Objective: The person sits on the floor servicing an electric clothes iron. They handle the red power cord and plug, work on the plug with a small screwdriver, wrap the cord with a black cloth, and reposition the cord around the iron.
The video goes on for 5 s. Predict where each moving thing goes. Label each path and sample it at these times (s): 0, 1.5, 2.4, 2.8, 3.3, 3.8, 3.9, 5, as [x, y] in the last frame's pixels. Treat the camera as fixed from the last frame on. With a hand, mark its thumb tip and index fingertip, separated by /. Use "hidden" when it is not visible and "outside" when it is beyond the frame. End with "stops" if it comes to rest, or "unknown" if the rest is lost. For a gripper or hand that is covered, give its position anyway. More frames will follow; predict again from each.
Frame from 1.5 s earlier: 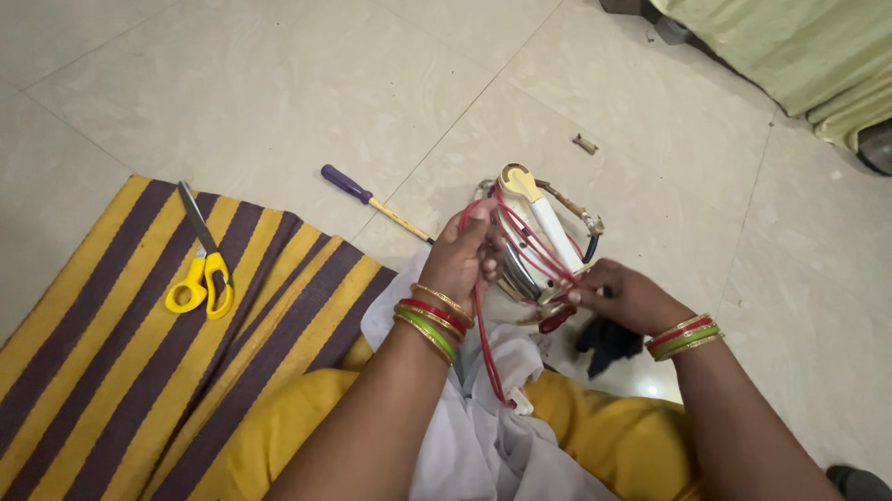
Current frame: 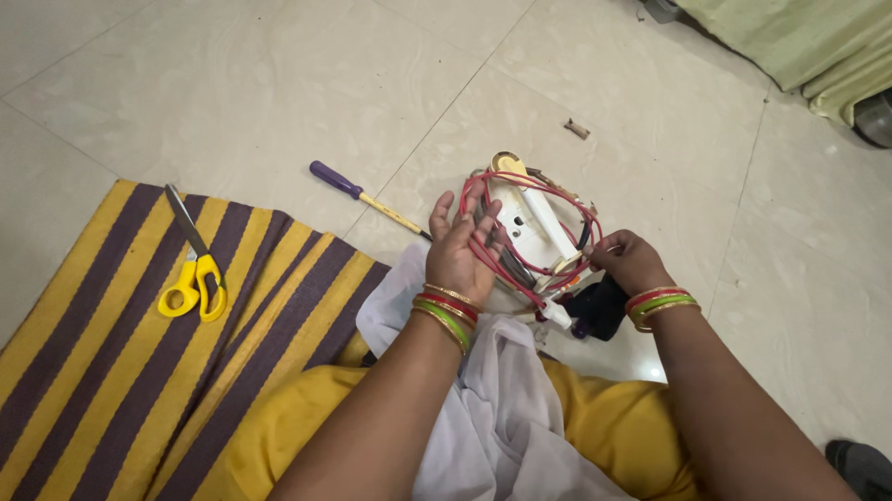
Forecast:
red power cord: [519, 250] [514, 242] [498, 245] [498, 250] [511, 240] [564, 268] [569, 274] [560, 285]
white two-pin plug: [556, 315] [587, 259] [548, 280] [540, 295] [556, 296] hidden hidden hidden
black cloth: [599, 308] [599, 308] [581, 322] [634, 240] [581, 233] [606, 201] [554, 206] [514, 164]
left hand: [468, 215]/[452, 192] [497, 240]/[500, 241] [484, 235]/[483, 234] [484, 243]/[487, 238] [514, 248]/[519, 245] [545, 291]/[560, 269] [545, 291]/[563, 270] [537, 288]/[563, 271]
right hand: [579, 247]/[593, 253] [578, 274]/[578, 254] [550, 292]/[538, 266] [704, 200]/[700, 184] [578, 250]/[565, 236] [641, 181]/[630, 170] [579, 209]/[571, 181] [528, 198]/[509, 166]

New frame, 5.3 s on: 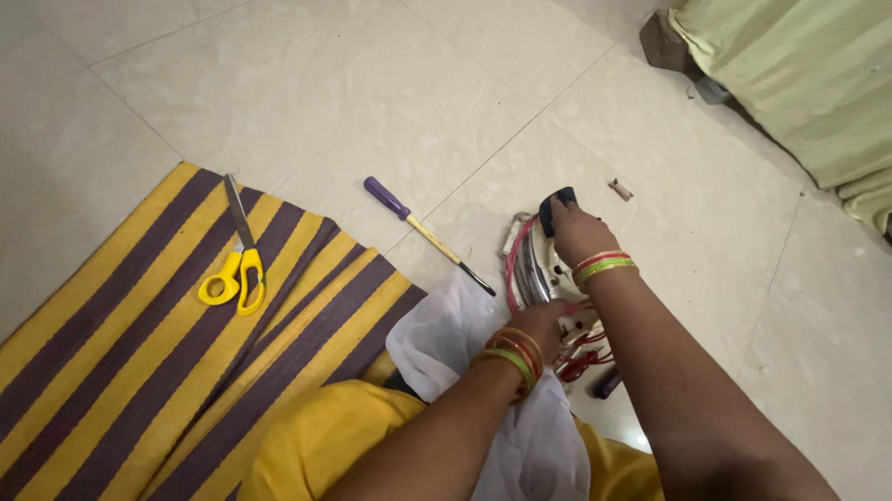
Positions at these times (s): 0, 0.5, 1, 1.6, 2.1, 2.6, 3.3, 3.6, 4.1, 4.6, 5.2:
white electric clothes iron: [549, 267] [553, 268] [550, 265] [560, 270] [555, 272] [561, 270] [566, 255] [563, 260] [569, 274] [565, 272] [560, 268]
red power cord: [580, 334] [573, 326] [569, 317] [594, 329] [590, 340] [579, 321] [503, 249] [502, 252] [563, 350] [569, 359] [569, 359]
black cloth: [556, 207] [577, 240] [564, 213] [628, 295] [580, 261] [599, 266] [561, 257] [555, 269] [663, 292] [595, 280] [615, 291]
left hand: [550, 332]/[573, 311] [553, 302]/[566, 289] [552, 296]/[557, 281] [573, 322]/[584, 316] [568, 341]/[582, 333] [541, 309]/[563, 295] [543, 311]/[542, 302] [555, 318]/[560, 301] [537, 321]/[553, 310] [533, 324]/[556, 305] [537, 328]/[554, 307]
right hand: [565, 226]/[553, 198] [583, 249]/[586, 234] [571, 235]/[540, 198] [646, 298]/[634, 288] [571, 254]/[574, 243] [592, 265]/[599, 255] [523, 262]/[565, 228] [534, 294]/[538, 281] [687, 283]/[670, 278] [575, 297]/[594, 275] [543, 267]/[556, 254]

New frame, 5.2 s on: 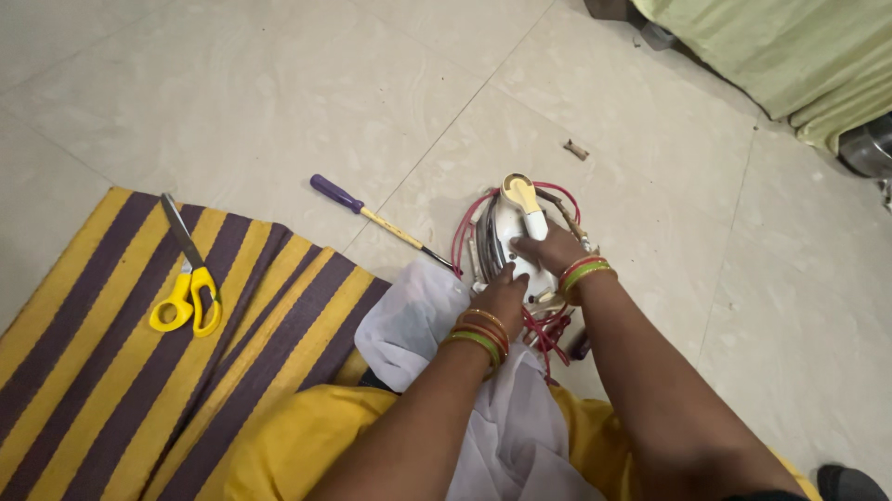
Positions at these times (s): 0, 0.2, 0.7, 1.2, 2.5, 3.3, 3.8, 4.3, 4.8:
white electric clothes iron: [519, 237] [517, 236] [527, 245] [529, 243] [537, 222] stops
red power cord: [544, 328] [544, 328] [544, 328] [544, 328] [516, 283] [512, 258] [516, 260] [513, 270] [512, 274]
white two-pin plug: hidden hidden hidden hidden [477, 230] [535, 227] [542, 234] [534, 245] [522, 241]
black cloth: [581, 253] [588, 256] [605, 264] [580, 303] [606, 248] stops
small purple-handled screwdriver: [580, 344] [580, 344] [580, 344] [580, 344] [580, 344] [670, 281] [639, 249] [646, 239] [613, 267]
left hand: [512, 300]/[527, 276] [514, 308]/[529, 277] [512, 304]/[530, 273] [519, 312]/[532, 280] [500, 273]/[516, 250] [522, 255]/[526, 234] [524, 262]/[539, 238] [525, 249]/[529, 245] [513, 242]/[519, 242]
right hand: [507, 238]/[520, 224] [506, 240]/[520, 242] [616, 230]/[619, 228] [576, 275]/[590, 257] [604, 284]/[600, 277] [655, 262]/[689, 236] [565, 247]/[564, 224] [583, 236]/[581, 225] [576, 271]/[565, 245]

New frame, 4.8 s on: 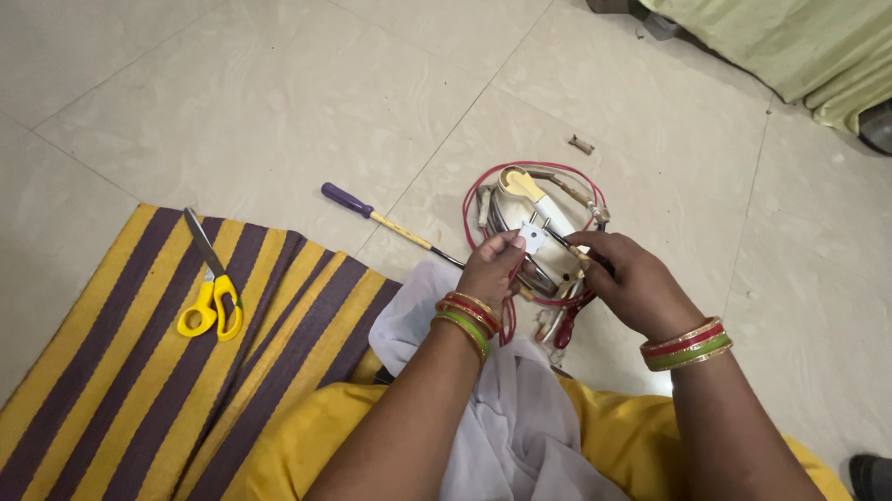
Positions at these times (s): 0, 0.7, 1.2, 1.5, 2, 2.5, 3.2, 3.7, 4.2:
small purple-handled screwdriver: [576, 252] [572, 254] [567, 253] [567, 252] [568, 254] [564, 258] [565, 258] [560, 260] [552, 265]
left hand: [522, 240]/[528, 240] [523, 238]/[526, 237] [524, 242]/[528, 240] [524, 243]/[528, 241] [526, 247]/[526, 242] [528, 247]/[530, 241] [527, 248]/[531, 243] [530, 252]/[527, 245] [528, 256]/[522, 253]
right hand: [584, 265]/[573, 241] [584, 272]/[567, 247] [581, 266]/[563, 246] [580, 267]/[562, 248] [581, 267]/[563, 250] [586, 280]/[560, 253] [589, 278]/[564, 254] [585, 283]/[556, 254] [575, 291]/[557, 263]

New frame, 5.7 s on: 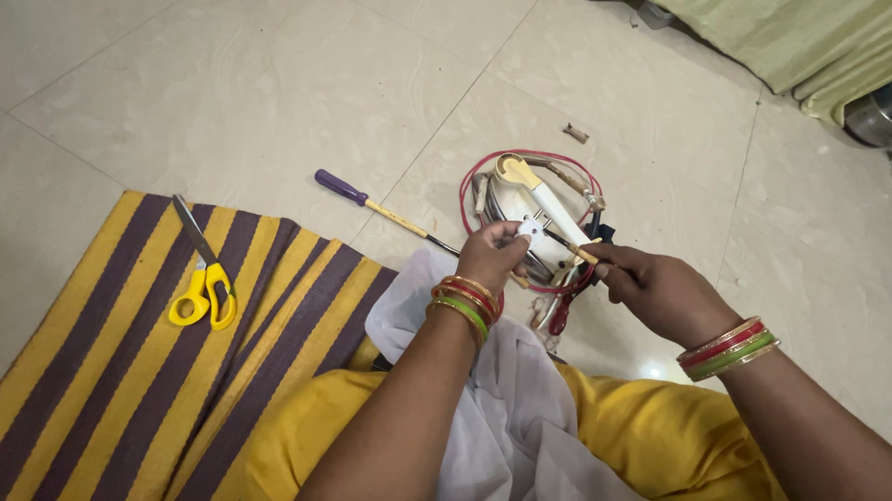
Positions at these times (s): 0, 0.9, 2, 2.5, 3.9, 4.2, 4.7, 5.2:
small purple-handled screwdriver: [583, 253] [577, 252] [567, 249] [567, 243] [572, 239] [595, 245] stops
right hand: [599, 273]/[583, 251] [597, 268]/[581, 252] [599, 274]/[566, 244] [612, 276]/[570, 237] [620, 268]/[577, 227] [622, 265]/[610, 230] [621, 269]/[614, 246] [617, 270]/[610, 246]

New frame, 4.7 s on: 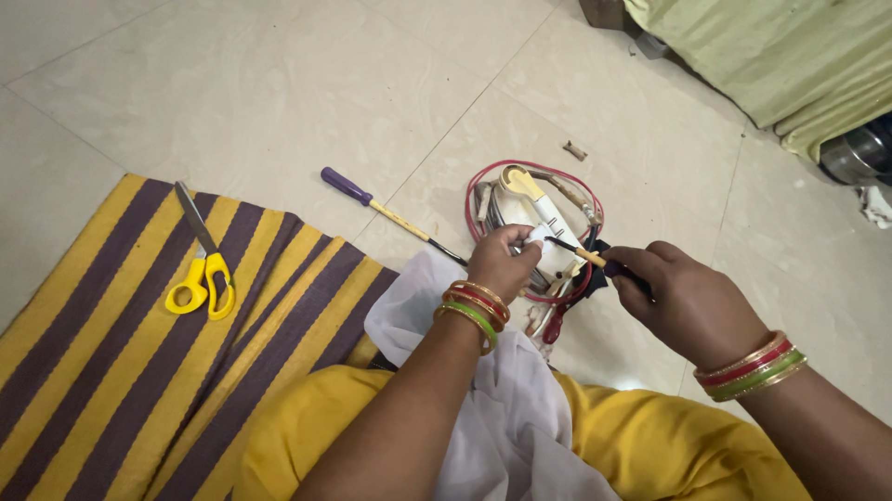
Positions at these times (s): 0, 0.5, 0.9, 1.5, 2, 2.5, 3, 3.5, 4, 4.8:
right hand: [618, 283]/[612, 260] [615, 284]/[608, 260] [609, 284]/[598, 258] [625, 288]/[590, 254] [633, 286]/[590, 255] [623, 287]/[619, 263] [616, 285]/[611, 259] [610, 285]/[601, 259] [646, 305]/[625, 279] [648, 307]/[622, 278]

